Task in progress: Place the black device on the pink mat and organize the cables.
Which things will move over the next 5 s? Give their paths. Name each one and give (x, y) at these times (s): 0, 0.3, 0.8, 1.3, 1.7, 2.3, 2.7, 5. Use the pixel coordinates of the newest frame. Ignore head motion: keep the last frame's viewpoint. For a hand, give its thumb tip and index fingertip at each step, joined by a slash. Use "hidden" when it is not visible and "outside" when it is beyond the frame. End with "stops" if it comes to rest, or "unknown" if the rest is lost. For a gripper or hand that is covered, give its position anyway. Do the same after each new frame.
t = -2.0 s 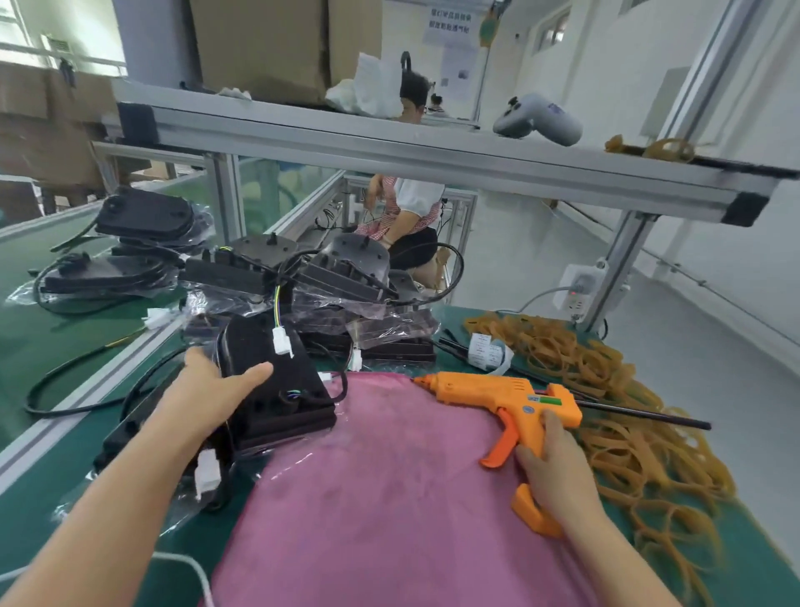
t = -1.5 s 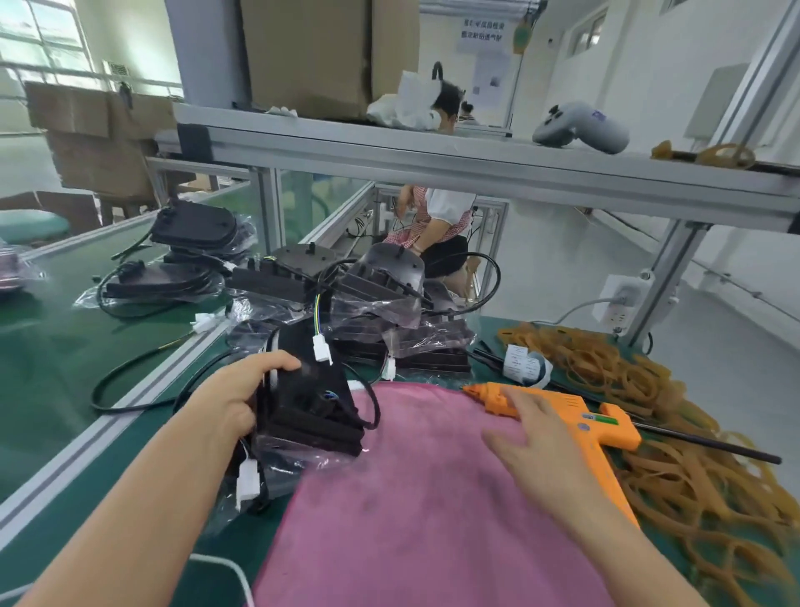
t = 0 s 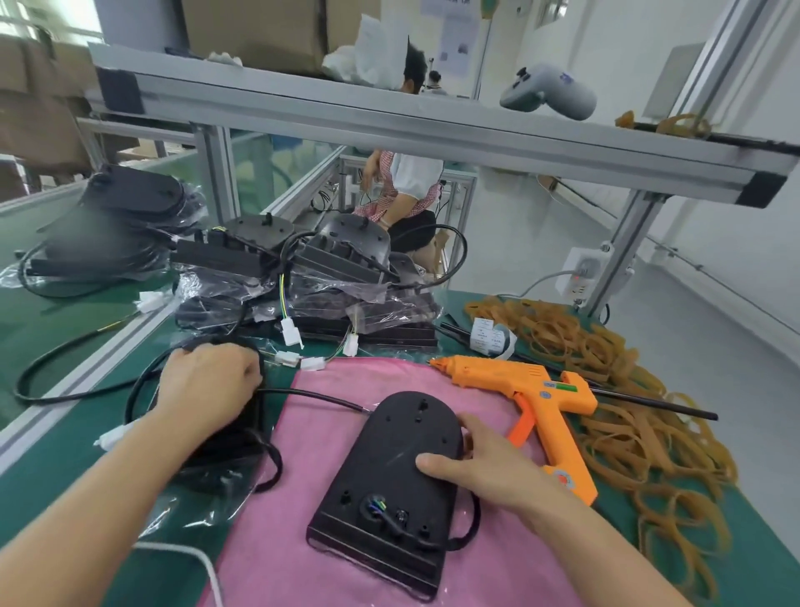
black device with cable: (390, 488) (388, 487) (379, 483) (422, 439) (430, 442) (438, 444) stops
left hand: (250, 366)/(249, 379) (275, 387)/(265, 387) (383, 276)/(395, 285) (334, 321)/(360, 313) (405, 430)/(418, 394) (444, 487)/(461, 470) (406, 435)/(420, 406) (420, 527)/(423, 438)
right hand: (412, 460)/(434, 423) (402, 465)/(436, 422) (403, 446)/(418, 446) (464, 399)/(454, 403) (494, 359)/(483, 369) (489, 436)/(493, 416) (466, 431)/(470, 407) outside

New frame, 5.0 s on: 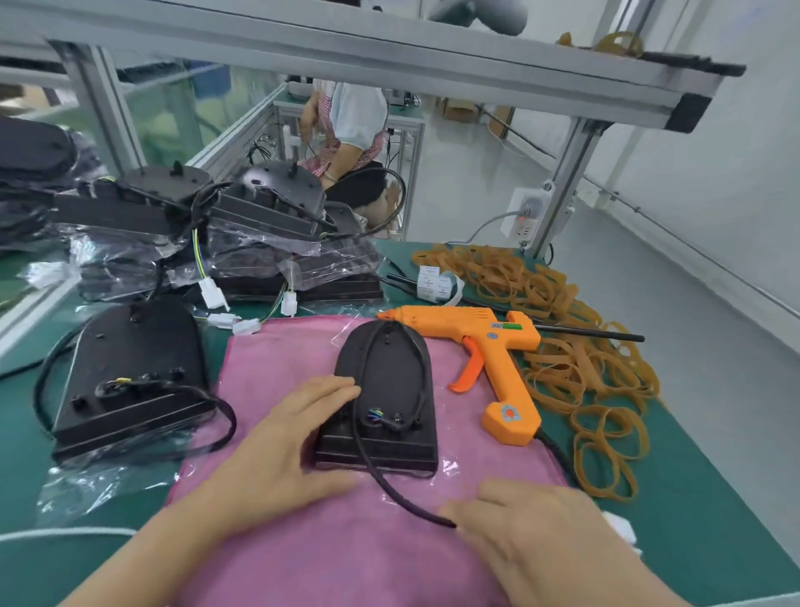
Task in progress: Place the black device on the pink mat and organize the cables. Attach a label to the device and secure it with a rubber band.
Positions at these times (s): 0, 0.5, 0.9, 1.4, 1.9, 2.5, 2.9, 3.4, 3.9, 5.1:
black device with cable: (381, 398) (383, 397) (381, 395) (399, 429) (383, 408) (376, 414) stops
white strip of labels: (438, 285) (438, 285) (438, 285) (438, 285) (432, 285) (431, 277) (430, 275) (429, 281) (439, 267) (439, 267)
small white label: hidden hidden hidden hidden hidden hidden (426, 261) (428, 264) (389, 335) (381, 370)
left hand: (366, 474)/(365, 388) (360, 458)/(361, 412) (408, 468)/(410, 460) (439, 372)/(447, 349) (445, 391)/(436, 391) (432, 284)/(436, 268) (423, 284)/(435, 277) (421, 284)/(429, 285) (374, 319)/(389, 303) (374, 383)/(376, 333)
right hand: (480, 596)/(454, 579) (421, 352)/(411, 359) (410, 372)/(393, 370) (417, 388)/(393, 370) (451, 300)/(437, 293) (431, 279)/(423, 257) (421, 286)/(422, 266) (430, 279)/(429, 274) (384, 342)/(392, 345) (525, 273)/(522, 270)

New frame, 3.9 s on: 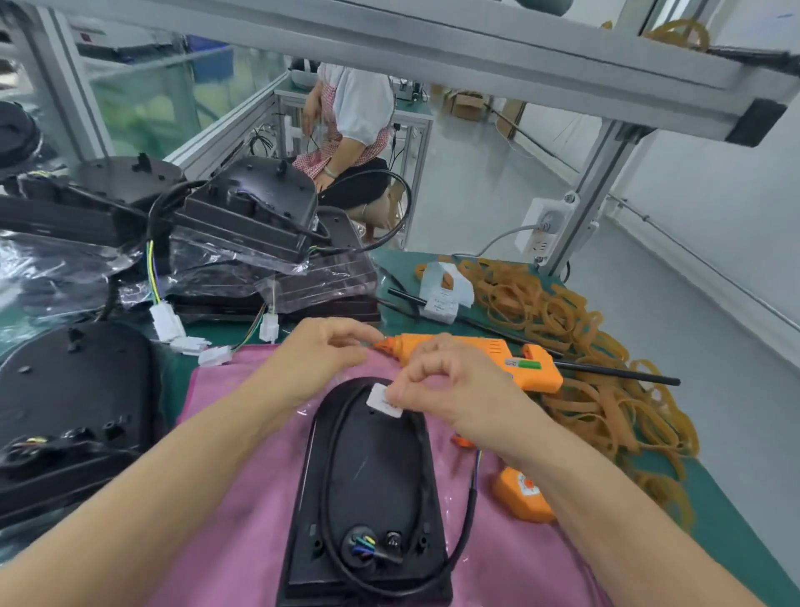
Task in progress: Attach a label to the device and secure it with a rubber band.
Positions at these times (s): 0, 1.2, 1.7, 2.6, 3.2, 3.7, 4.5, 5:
black device with cable: (365, 491) (367, 482) (372, 466) (366, 508) (370, 493) (363, 487) (370, 451) (361, 447)
small white label: (384, 400) (372, 429) (374, 426) (371, 437) (369, 429) (364, 425) (376, 397) (372, 391)
tan rubber band: hidden hidden hidden (433, 377) (409, 395) (451, 353) (408, 352) (410, 355)
left hand: (367, 355)/(386, 338) (363, 436)/(369, 374) (366, 439)/(368, 376) (457, 335)/(451, 334) (344, 403)/(321, 434) (361, 433)/(374, 360) (374, 396)/(385, 335) (435, 329)/(401, 337)
right hand: (378, 396)/(387, 404) (545, 299)/(540, 295) (542, 305)/(531, 307) (399, 416)/(412, 440) (369, 432)/(412, 426) (409, 412)/(429, 313) (382, 393)/(386, 370) (373, 394)/(368, 357)

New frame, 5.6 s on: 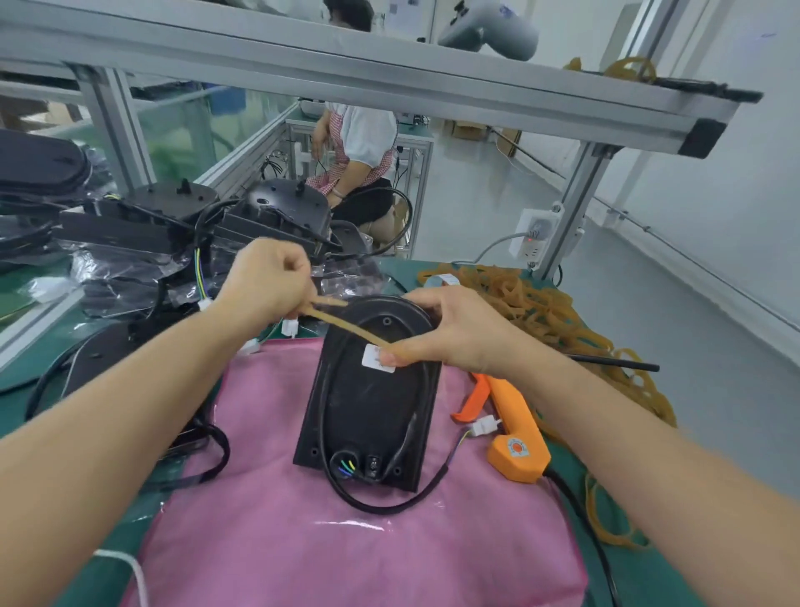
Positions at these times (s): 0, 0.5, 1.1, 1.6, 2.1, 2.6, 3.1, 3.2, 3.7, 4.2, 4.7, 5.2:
black device with cable: (372, 393) (370, 392) (359, 378) (359, 377) (361, 382) (363, 381) (355, 392) (355, 392) (354, 392) (353, 404) (353, 404) (351, 394)
small white label: (379, 358) (378, 352) (365, 339) (364, 341) (365, 348) (369, 341) (361, 346) (360, 345) (357, 347) (353, 349) stops
tan rubber band: (348, 325) (352, 353) (360, 340) (365, 354) (368, 363) (370, 352) (362, 352) (361, 352) (357, 354) (353, 356) stops
tan rubber band: hidden hidden hidden hidden hidden hidden hidden hidden hidden (433, 356) (393, 363) (446, 463)
left hand: (286, 291)/(308, 295) (327, 347)/(347, 331) (360, 363)/(355, 333) (358, 375)/(351, 336) (353, 384)/(353, 338) (358, 375)/(358, 341) (354, 368)/(351, 356) (353, 370)/(351, 358) (352, 366)/(350, 356) (419, 371)/(436, 332) (374, 325)/(381, 328) (341, 468)/(353, 458)
right hand: (382, 356)/(386, 334) (377, 349)/(376, 324) (416, 338)/(406, 322) (446, 368)/(443, 370) (443, 372)/(445, 370) (438, 357)/(433, 349) (583, 368)/(598, 392) (563, 368)/(578, 377) (568, 409)/(559, 397) (433, 336)/(437, 328) (384, 350)/(378, 381) (416, 444)/(440, 510)

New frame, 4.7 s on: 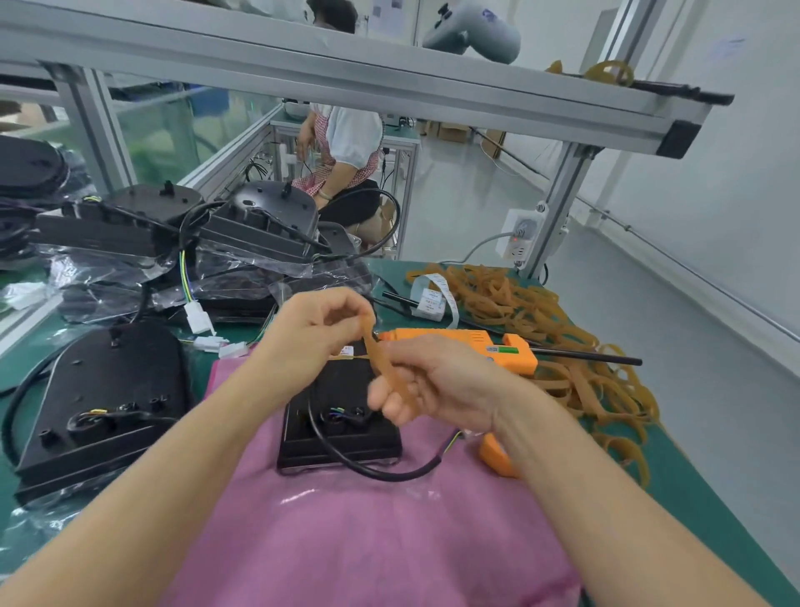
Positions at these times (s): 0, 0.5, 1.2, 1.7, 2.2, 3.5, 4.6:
black device with cable: (340, 400) (343, 394) (338, 392) (335, 392) (336, 391) (344, 396) (344, 369)
small white label: (344, 352) (344, 352) (344, 352) (344, 352) (344, 352) (344, 352) (350, 325)
tan rubber band: (346, 358) (346, 358) (346, 358) (346, 358) (346, 358) (346, 358) (346, 334)
tan rubber band: (384, 363) (438, 461) (440, 488) (406, 410) (444, 423) (391, 379) (400, 382)
left hand: (365, 325)/(371, 329) (333, 470)/(346, 458) (342, 460)/(338, 471) (369, 445)/(359, 448) (375, 437)/(370, 454) (331, 405)/(343, 383) (331, 385)/(316, 345)
right hand: (375, 350)/(369, 381) (408, 444)/(433, 508) (400, 449)/(408, 516) (380, 401)/(387, 424) (433, 423)/(437, 430) (371, 375)/(377, 390) (368, 378)/(366, 377)

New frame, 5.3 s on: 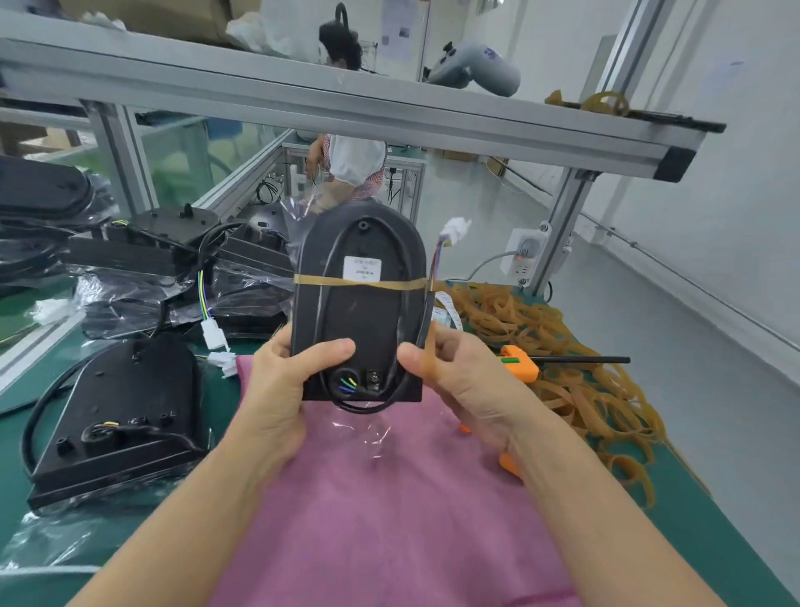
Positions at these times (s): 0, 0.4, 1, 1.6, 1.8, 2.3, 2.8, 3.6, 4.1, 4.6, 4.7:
black device with cable: (362, 307) (361, 314) (366, 314) (356, 323) (356, 324) (361, 315) (411, 286) (401, 362) (398, 342) (372, 380) (372, 381)
small white label: (361, 269) (361, 273) (371, 274) (354, 285) (347, 291) (351, 296) (421, 258) (410, 311) (401, 292) (356, 324) (358, 324)
tan rubber band: (362, 284) (361, 285) (371, 285) (358, 298) (354, 300) (360, 305) (427, 271) (408, 319) (397, 302) (357, 334) (358, 333)
tan rubber band: (430, 357) (415, 379) (416, 384) (411, 390) (411, 373) (418, 364) (414, 348) (383, 423) (382, 372) (376, 375) (374, 376)
left hand: (352, 352)/(347, 324) (353, 344)/(355, 327) (398, 390)/(380, 368) (397, 384)/(358, 396) (382, 376)/(366, 376) (434, 365)/(406, 371) (395, 372)/(389, 384) (322, 475)/(326, 475) (309, 418)/(299, 419) (315, 395)/(326, 387) (307, 412)/(319, 393)
right hand: (388, 354)/(380, 331) (376, 359)/(368, 368) (395, 334)/(379, 373) (385, 346)/(375, 388) (377, 357)/(390, 382) (384, 372)/(396, 391) (390, 324)/(398, 347) (437, 372)/(418, 375) (432, 378)/(408, 383) (410, 374)/(397, 392) (414, 377)/(394, 391)

